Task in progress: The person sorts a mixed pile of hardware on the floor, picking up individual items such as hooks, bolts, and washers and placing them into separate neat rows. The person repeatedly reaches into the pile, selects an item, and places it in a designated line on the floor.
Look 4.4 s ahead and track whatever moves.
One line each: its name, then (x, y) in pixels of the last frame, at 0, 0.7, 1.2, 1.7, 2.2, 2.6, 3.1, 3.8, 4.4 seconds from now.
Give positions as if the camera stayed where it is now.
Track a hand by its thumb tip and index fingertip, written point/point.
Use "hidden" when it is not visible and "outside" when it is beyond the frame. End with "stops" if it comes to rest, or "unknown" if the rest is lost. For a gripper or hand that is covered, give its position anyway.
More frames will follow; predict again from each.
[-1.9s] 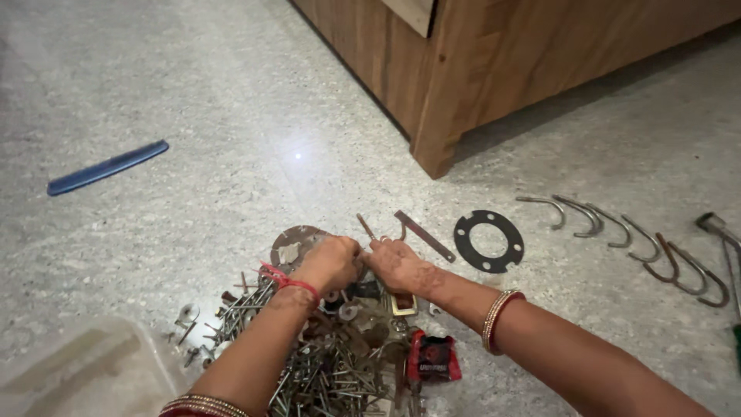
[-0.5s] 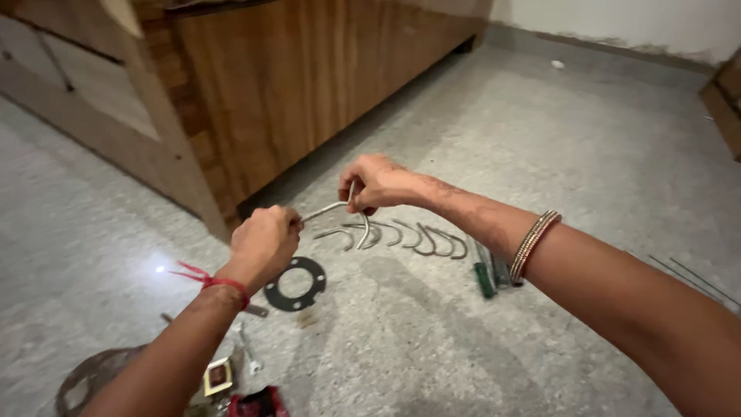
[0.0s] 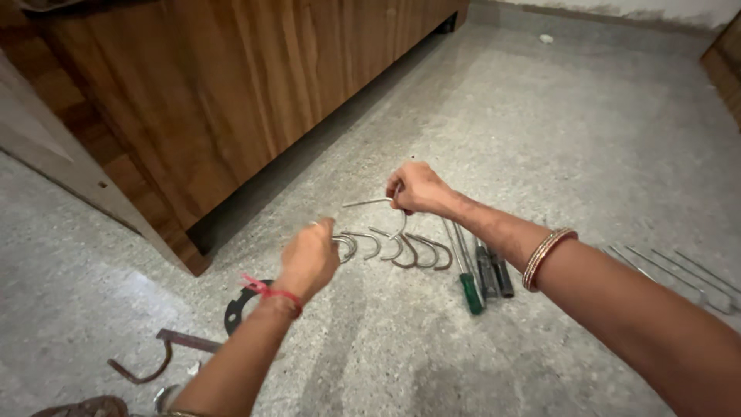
silver metal hook: (391, 205) (396, 232) (401, 235) (388, 236) stops
silver metal hook: hidden hidden hidden hidden hidden hidden hidden (90, 387) (91, 354)
left hand: (333, 244)/(329, 234) (374, 268)/(372, 252) (372, 269)/(371, 255) (330, 262)/(326, 248) (144, 349)/(148, 331) outside outside (64, 416)/(70, 402) (104, 334)/(105, 340)
right hand: (394, 204)/(390, 198) (397, 231)/(392, 227) (394, 234)/(394, 229) (353, 218)/(351, 215) (178, 304)/(180, 296) outside/(112, 416) outside (94, 405)/(94, 395) (111, 336)/(120, 321)

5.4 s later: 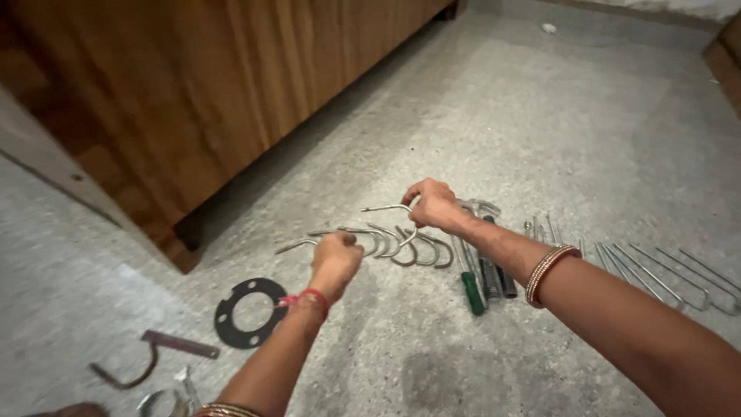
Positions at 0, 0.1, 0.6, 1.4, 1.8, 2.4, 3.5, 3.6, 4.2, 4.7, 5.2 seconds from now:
silver metal hook: (406, 211) (420, 215) (429, 240) stops
left hand: (357, 250)/(353, 240) (382, 252)/(378, 244) (403, 270)/(402, 264) (403, 274)/(402, 270) (388, 265)/(386, 259) (229, 292)/(228, 274) outside outside outside outside outside
right hand: (416, 215)/(404, 205) (427, 219)/(418, 209) (431, 244)/(426, 236) (432, 244)/(431, 240) (420, 229)/(420, 226) (244, 273)/(247, 268) (151, 408)/(137, 408) (173, 411)/(166, 408) outside outside (104, 413)/(107, 401)

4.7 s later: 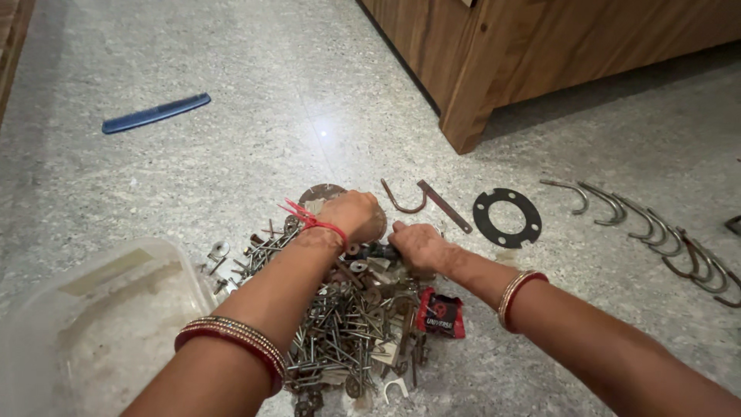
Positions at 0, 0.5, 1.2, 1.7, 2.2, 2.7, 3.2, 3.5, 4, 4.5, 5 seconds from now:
silver metal hook: hidden (396, 216) (584, 166) (678, 177) (619, 199) (589, 207) stops
left hand: (370, 219)/(365, 219) (368, 222)/(373, 212) (502, 167)/(500, 163) (591, 190)/(593, 172) (588, 238)/(586, 219) (575, 235)/(574, 218) (593, 231)/(591, 214) (599, 211)/(597, 187) (496, 162)/(496, 150) (322, 219)/(332, 207) (299, 241)/(298, 226)
right hand: (406, 250)/(401, 248) (401, 218)/(400, 211) (581, 164)/(575, 157) (671, 176)/(665, 173) (614, 198)/(613, 194) (590, 204)/(583, 202) (617, 197)/(614, 194) (613, 182)/(610, 178) (547, 145)/(547, 133) (346, 207)/(347, 198) (324, 264)/(332, 245)

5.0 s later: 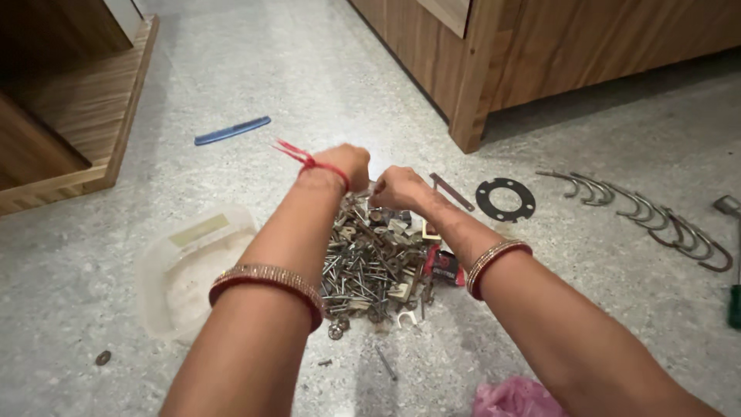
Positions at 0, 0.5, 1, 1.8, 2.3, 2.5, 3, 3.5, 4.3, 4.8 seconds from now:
rusty bolt: hidden hidden hidden hidden hidden hidden hidden (391, 228) (415, 199) (568, 214)
brown-handled tool: hidden hidden (390, 205) (390, 205) (390, 205) (392, 207) (389, 213) (395, 219) (404, 227) (404, 227)
left hand: (358, 180)/(357, 174) (354, 236)/(347, 226) (400, 283)/(377, 245) (348, 235)/(329, 216) (380, 262)/(355, 233) (365, 251)/(346, 231) (346, 241)/(340, 233) (353, 229)/(351, 223) (393, 214)/(391, 207) (552, 238)/(564, 221)
right hand: (373, 205)/(379, 196) (376, 259)/(380, 231) (417, 278)/(409, 247) (398, 278)/(383, 250) (419, 242)/(411, 226) (412, 243)/(413, 231) (399, 231)/(402, 229) (399, 225)/(395, 227) (413, 211)/(416, 209) (563, 229)/(566, 230)

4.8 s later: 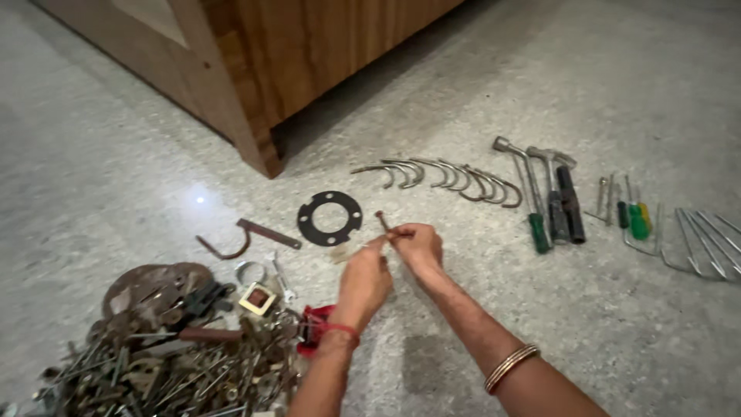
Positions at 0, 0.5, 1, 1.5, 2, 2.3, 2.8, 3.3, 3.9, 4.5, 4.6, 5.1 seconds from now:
rusty bolt: (386, 226) (459, 222) (456, 220) (463, 219) stops
rusty bolt: hidden hidden hidden hidden hidden (250, 329) (239, 305) (279, 267) (460, 208) (457, 222) stops
left hand: (382, 261)/(385, 236) (451, 260)/(453, 237) (424, 256)/(424, 231) (263, 298)/(259, 272) (162, 364)/(156, 337) (176, 358)/(173, 333) (231, 338)/(230, 318) (286, 295)/(280, 276) (446, 247)/(437, 226) (461, 250)/(455, 231) (451, 248)/(445, 229) (336, 277)/(328, 257)
right hand: (390, 236)/(394, 234) (463, 227)/(464, 226) (461, 221)/(459, 219) (290, 268)/(291, 262) (256, 329)/(260, 315) (256, 333)/(256, 313) (239, 304)/(241, 295) (287, 282)/(289, 275) (465, 220)/(467, 215) (473, 227)/(474, 221) (471, 224)/(474, 215) (347, 242)/(344, 237)

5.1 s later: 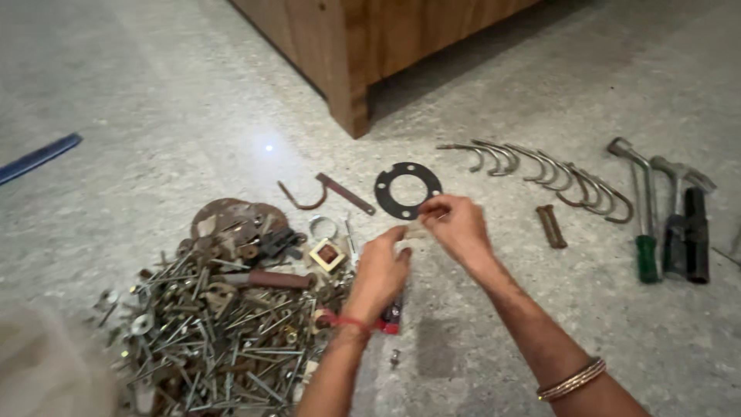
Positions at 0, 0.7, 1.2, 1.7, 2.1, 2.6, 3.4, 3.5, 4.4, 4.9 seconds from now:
rusty headless bolt: hidden hidden (322, 295) (344, 268) (383, 243) (536, 207) (536, 212) (530, 210) (534, 240) (534, 240)
left hand: (409, 250)/(403, 227) (319, 300)/(319, 283) (328, 311)/(328, 293) (322, 273)/(325, 265) (368, 232)/(369, 229) (491, 235)/(490, 219) (484, 251)/(484, 237) (471, 248)/(472, 234) (306, 300)/(310, 283) (315, 305)/(313, 287)
right hand: (426, 217)/(423, 210) (353, 301)/(362, 296) (345, 294)/(348, 283) (367, 261)/(361, 250) (396, 246)/(397, 231) (531, 227)/(537, 222) (534, 226)/(538, 221) (518, 221)/(524, 215) (352, 326)/(351, 326) (354, 333)/(350, 336)

